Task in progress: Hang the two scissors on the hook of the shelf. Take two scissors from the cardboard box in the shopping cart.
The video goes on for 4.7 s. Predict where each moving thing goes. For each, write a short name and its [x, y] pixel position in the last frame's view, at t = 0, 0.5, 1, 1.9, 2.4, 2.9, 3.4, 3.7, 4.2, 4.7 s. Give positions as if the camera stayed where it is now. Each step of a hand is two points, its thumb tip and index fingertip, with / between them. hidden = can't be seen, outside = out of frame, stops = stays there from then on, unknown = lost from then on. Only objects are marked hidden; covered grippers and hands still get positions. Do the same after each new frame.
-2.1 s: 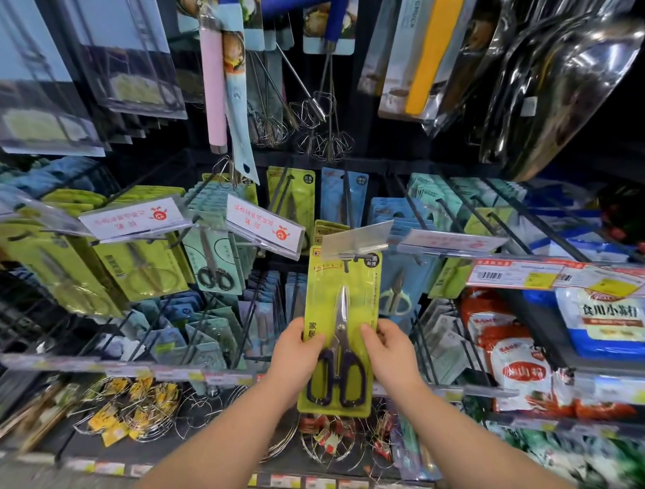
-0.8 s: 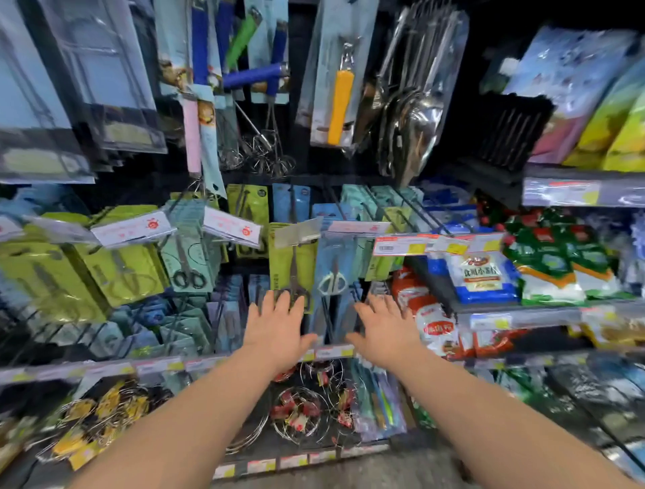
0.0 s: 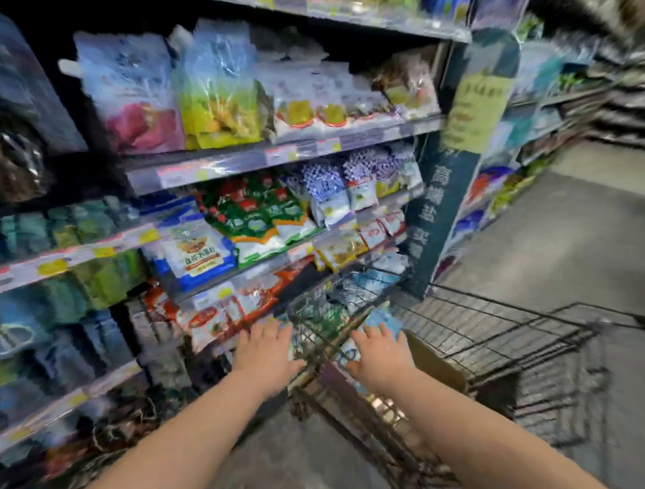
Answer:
green scissors pack: hidden [395, 394] [395, 394] [400, 395] [410, 413] [415, 414] [417, 414] [417, 414] [422, 412] [426, 406]
green scissors pack: hidden hidden hidden hidden [399, 384] [400, 394] [402, 394] [403, 398] [408, 400] [406, 391]
left hand: [306, 356]/[289, 318] [409, 346]/[397, 316] [405, 336]/[404, 321] [401, 394]/[390, 389] [400, 396]/[387, 392] [398, 395]/[390, 394] [399, 396]/[394, 392] [399, 396]/[394, 392] [405, 402]/[406, 401] [408, 387]/[412, 389]
right hand: [345, 358]/[354, 330] [444, 357]/[450, 337] [440, 355]/[445, 354] [404, 401]/[411, 411] [421, 418]/[422, 424] [425, 422]/[426, 424] [426, 420]/[428, 424] [426, 421]/[428, 425] [429, 418]/[434, 421] [434, 412]/[441, 414]

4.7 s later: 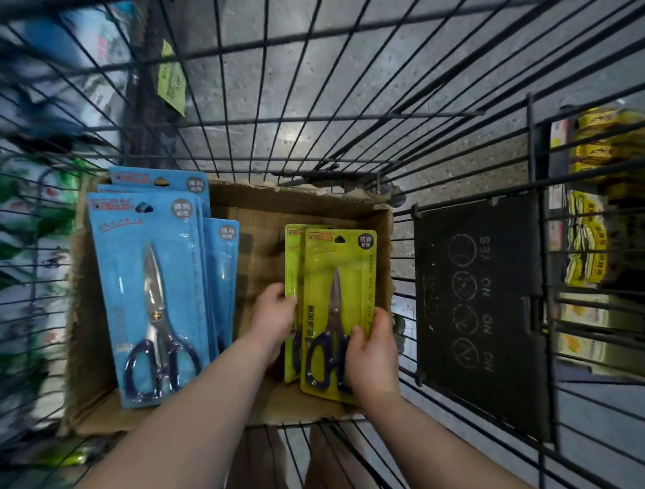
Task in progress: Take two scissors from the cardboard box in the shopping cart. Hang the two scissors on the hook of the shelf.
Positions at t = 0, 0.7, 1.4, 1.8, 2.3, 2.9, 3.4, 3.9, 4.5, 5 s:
green scissors pack: [338, 311] [205, 483] hidden hidden hidden hidden hidden hidden hidden hidden
green scissors pack: [293, 297] [66, 389] hidden hidden hidden hidden hidden hidden hidden hidden
left hand: [292, 290]/[299, 282] [33, 345]/[96, 336] unknown
right hand: [358, 323]/[366, 303] [318, 353]/[325, 288] unknown

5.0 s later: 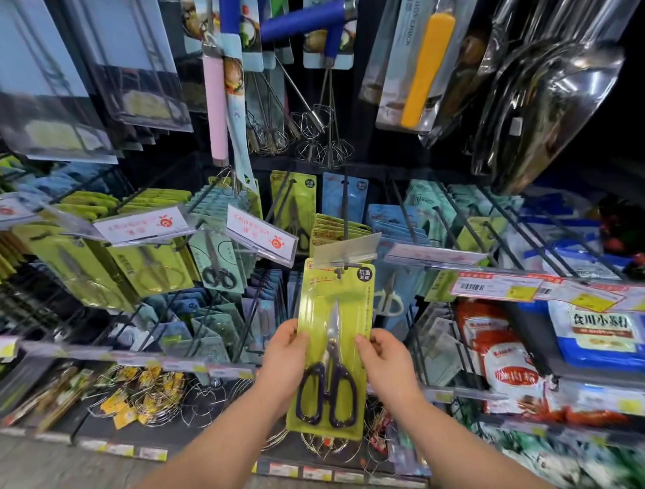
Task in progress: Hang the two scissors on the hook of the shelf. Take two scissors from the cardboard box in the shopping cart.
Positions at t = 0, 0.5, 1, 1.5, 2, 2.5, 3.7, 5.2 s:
green scissors pack: [333, 348] [337, 297] [337, 284] stops
left hand: [303, 333]/[312, 324] [316, 289]/[318, 286] [317, 294]/[305, 285] [366, 388]/[347, 324] outside/[619, 483] unknown
right hand: [356, 334]/[366, 354] [356, 288]/[361, 293] [359, 302]/[364, 289] [416, 399]/[430, 354] outside unknown

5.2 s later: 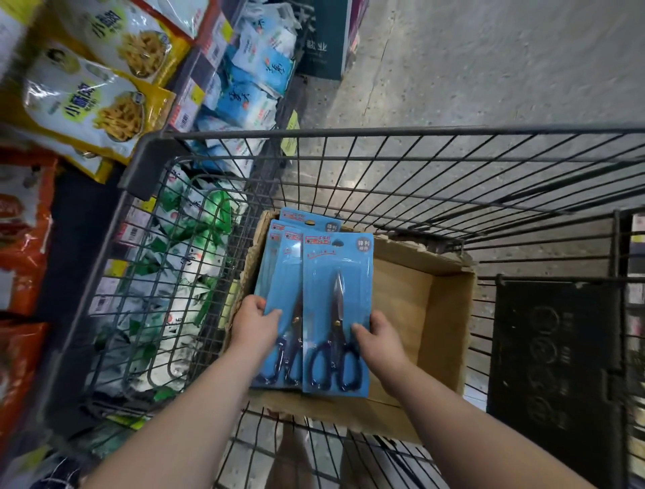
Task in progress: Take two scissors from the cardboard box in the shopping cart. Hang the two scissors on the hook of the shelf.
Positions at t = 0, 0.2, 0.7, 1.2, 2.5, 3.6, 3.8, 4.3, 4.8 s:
blue scissors pack: [337, 313] [344, 318] [275, 377] hidden hidden hidden hidden hidden hidden
blue scissors pack: [284, 313] [282, 316] [156, 388] hidden hidden hidden hidden hidden hidden
left hand: [277, 310]/[268, 306] [270, 312]/[271, 302] [106, 420]/[114, 402] unknown
right hand: [356, 322]/[354, 315] [364, 322]/[360, 312] [327, 339]/[309, 321] unknown

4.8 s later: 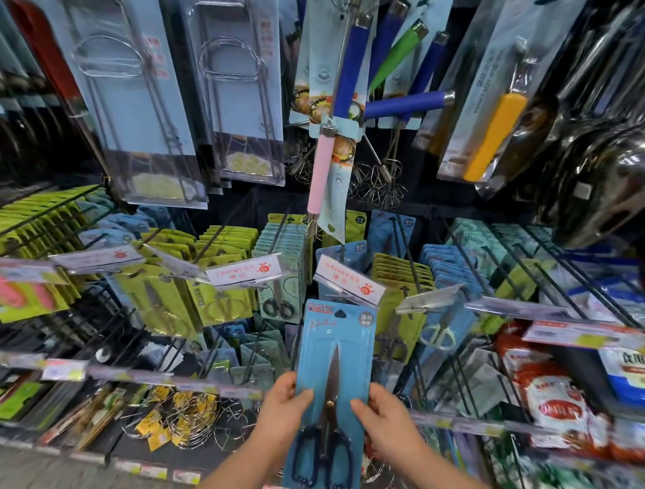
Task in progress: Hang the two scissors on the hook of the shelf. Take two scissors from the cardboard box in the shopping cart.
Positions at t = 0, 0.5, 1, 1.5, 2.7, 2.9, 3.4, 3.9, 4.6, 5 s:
blue scissors pack: [332, 393] [333, 373] [337, 331] [339, 327] [329, 286] stops
left hand: [311, 395]/[316, 385] [314, 362]/[318, 354] [317, 312]/[316, 316] [317, 312]/[306, 305] outside outside unknown
right hand: [350, 400]/[344, 392] [350, 365]/[348, 371] [351, 320]/[355, 320] [352, 324]/[360, 319] outside outside unknown

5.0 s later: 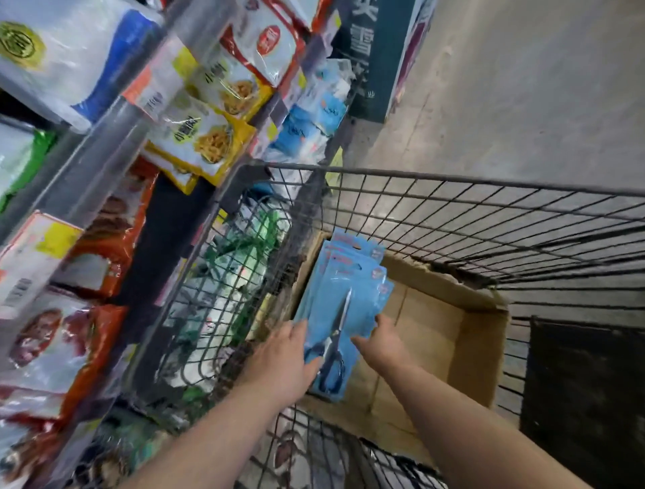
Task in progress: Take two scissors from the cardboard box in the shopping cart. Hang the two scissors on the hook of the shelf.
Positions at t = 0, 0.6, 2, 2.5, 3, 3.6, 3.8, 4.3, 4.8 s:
blue scissors pack: [341, 325] [373, 338] [263, 355] outside hidden hidden hidden hidden hidden
blue scissors pack: hidden [328, 321] [151, 405] hidden hidden hidden hidden hidden hidden
left hand: [322, 350]/[306, 314] [327, 327]/[305, 310] [124, 402]/[138, 395] unknown
right hand: [351, 336]/[365, 319] [389, 343]/[391, 334] [293, 348]/[281, 331] outside unknown

